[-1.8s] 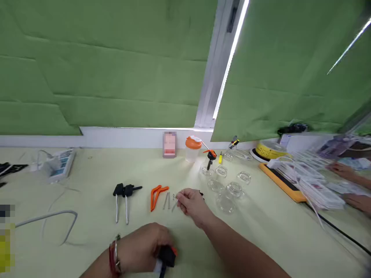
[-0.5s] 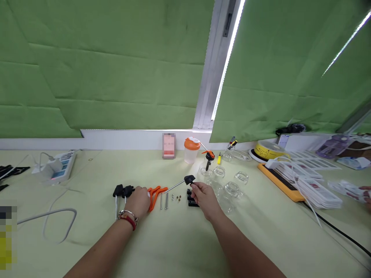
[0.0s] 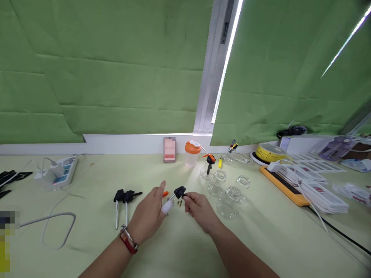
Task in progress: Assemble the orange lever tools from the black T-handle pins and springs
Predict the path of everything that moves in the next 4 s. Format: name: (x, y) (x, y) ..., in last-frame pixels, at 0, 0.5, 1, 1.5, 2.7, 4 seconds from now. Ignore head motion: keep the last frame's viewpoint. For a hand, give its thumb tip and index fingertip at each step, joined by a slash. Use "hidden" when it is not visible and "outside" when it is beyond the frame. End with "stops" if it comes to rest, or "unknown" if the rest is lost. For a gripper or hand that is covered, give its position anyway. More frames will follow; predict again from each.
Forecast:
black pump head with metal spout: (180, 192) (103, 189) (113, 194) hidden (118, 195) (118, 195)
black pump head with metal spout: (210, 160) (210, 160) (210, 160) hidden (165, 234) (150, 230)
orange lever: (210, 156) (210, 156) (210, 156) (206, 155) (170, 229) (167, 225)
clear glass bottle: (207, 175) (207, 175) (207, 175) (207, 175) hidden (153, 253)
black pump tube with spring: (209, 169) (209, 169) (209, 169) (208, 171) hidden (153, 255)
left hand: (167, 201)/(166, 183) (109, 190)/(105, 185) (116, 192)/(114, 187) (131, 194)/(130, 188) (182, 254)/(182, 212) (157, 214)/(164, 224)
right hand: (184, 197)/(182, 204) (208, 201)/(203, 195) (212, 202)/(206, 196) (208, 159)/(208, 154) (182, 211)/(180, 222) (184, 204)/(183, 218)

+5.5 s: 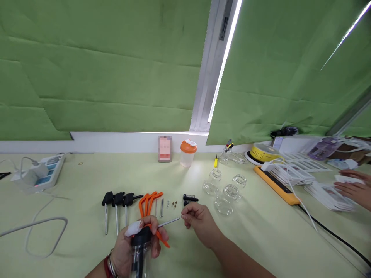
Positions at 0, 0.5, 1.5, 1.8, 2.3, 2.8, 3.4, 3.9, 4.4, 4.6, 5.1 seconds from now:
black pump head with metal spout: (141, 236) (133, 232) (146, 230) (149, 233) (152, 235) (155, 236) (148, 229) (151, 232) (152, 231) (153, 231) (160, 243)
orange lever: (159, 236) (151, 228) (152, 212) (156, 209) (159, 210) (162, 212) (155, 206) (159, 209) (159, 209) (159, 209) (166, 216)
clear glass bottle: (139, 263) (131, 258) (176, 241) (173, 242) (180, 233) (183, 236) (213, 232) (240, 223) (235, 208) (233, 203) (231, 203)
black pump tube with spring: (139, 264) (132, 260) (171, 236) (172, 237) (178, 231) (179, 235) (174, 228) (177, 234) (178, 232) (178, 230) (180, 243)
left hand: (147, 220)/(154, 233) (135, 218)/(145, 227) (152, 219)/(158, 203) (154, 212)/(156, 223) unknown
right hand: (181, 214)/(183, 216) (174, 214)/(173, 218) (186, 222)/(176, 228) (181, 271)/(178, 225) (190, 248)/(187, 210) (189, 240)/(186, 213) (218, 250)/(219, 224) (236, 235)/(244, 213) unknown

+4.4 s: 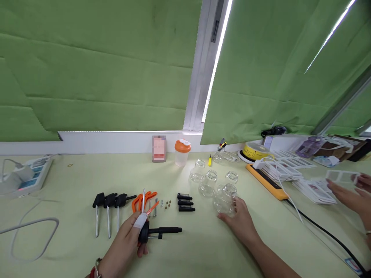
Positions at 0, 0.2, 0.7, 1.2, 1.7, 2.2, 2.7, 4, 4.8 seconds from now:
black pump head with metal spout: (144, 231) (146, 231) (153, 242) (150, 229) (151, 224) (150, 223) stops
orange lever: (152, 208) (152, 208) (159, 215) (155, 255) (157, 246) (157, 244) stops
black pump tube with spring: (170, 230) (171, 228) (172, 241) (167, 225) (164, 220) stops
left hand: (150, 214)/(150, 227) (151, 215)/(150, 227) (153, 220)/(154, 236) (162, 231)/(159, 229) (160, 224)/(160, 226) (160, 222)/(160, 225) (160, 221)/(158, 228) (159, 221)/(157, 227) (158, 220)/(155, 229)

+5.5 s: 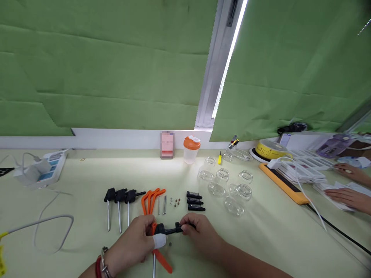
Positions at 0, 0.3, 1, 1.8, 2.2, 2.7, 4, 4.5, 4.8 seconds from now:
black pump head with metal spout: (160, 231) (163, 266) (163, 266) (163, 266) (163, 266) (163, 266) (164, 243) (171, 232) (173, 231)
orange lever: (161, 258) (153, 273) (153, 273) (153, 273) (153, 273) (153, 273) (178, 262) (173, 251) (172, 245)
black pump tube with spring: (179, 227) (185, 228) (194, 218) (202, 213) (204, 224) (195, 214) hidden (201, 211) (201, 211)
left hand: (164, 234)/(154, 234) (157, 236)/(156, 235) (169, 228)/(173, 236) (188, 214)/(190, 219) (187, 214)/(190, 217) (178, 202)/(180, 205) (167, 261)/(175, 227) (171, 242)/(171, 222) (170, 231)/(167, 224)
right hand: (185, 227)/(182, 229) (188, 227)/(185, 231) (195, 219)/(194, 222) (203, 211)/(202, 215) (203, 230)/(202, 229) (191, 219)/(192, 217) (185, 214)/(184, 190) (180, 233)/(174, 234) (179, 230)/(177, 226)

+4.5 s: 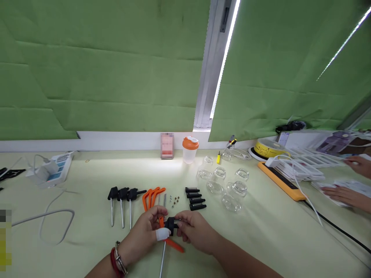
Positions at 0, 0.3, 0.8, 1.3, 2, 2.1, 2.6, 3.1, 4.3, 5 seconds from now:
black pump head with metal spout: (170, 225) (171, 225) (173, 233) (175, 231) (171, 232) (172, 226) (171, 241) (172, 265) (187, 200) (186, 206)
orange lever: (171, 242) (171, 237) (167, 248) (171, 246) (168, 250) (167, 243) (172, 232) (178, 258) (147, 212) (148, 200)
thin metal pin: hidden hidden (170, 226) (170, 225) (166, 223) (167, 215) (172, 225) (171, 207) (159, 204) (159, 204)
left hand: (169, 234)/(169, 216) (168, 224)/(166, 218) (171, 223)/(170, 227) (169, 227)/(166, 226) (171, 222)/(171, 214) (171, 219)/(168, 209) (175, 255)/(178, 250) outside/(169, 275) (153, 212)/(158, 208) (142, 199)/(147, 196)
right hand: (178, 226)/(173, 228) (177, 224)/(176, 221) (184, 230)/(182, 234) (183, 227)/(182, 231) (181, 229)/(183, 234) (181, 226)/(184, 230) (174, 236)/(174, 224) (175, 199)/(176, 206) (188, 205)/(188, 195) (189, 211)/(187, 200)

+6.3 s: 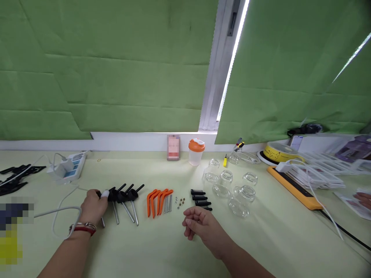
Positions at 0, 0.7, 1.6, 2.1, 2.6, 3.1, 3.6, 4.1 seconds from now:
black pump head with metal spout: (98, 195) (98, 202) stops
black pump head with metal spout: (132, 195) (132, 195) (132, 195) (132, 195) (132, 195) (134, 197) (138, 195) (176, 221)
left hand: (107, 192)/(99, 192) (148, 203)/(146, 188) (185, 276)/(204, 257) outside outside (138, 194)/(141, 186) (142, 190)/(143, 193) (172, 222)/(179, 223)
right hand: (186, 220)/(186, 217) (178, 251)/(174, 230) (181, 277)/(167, 262) outside/(249, 252) unknown

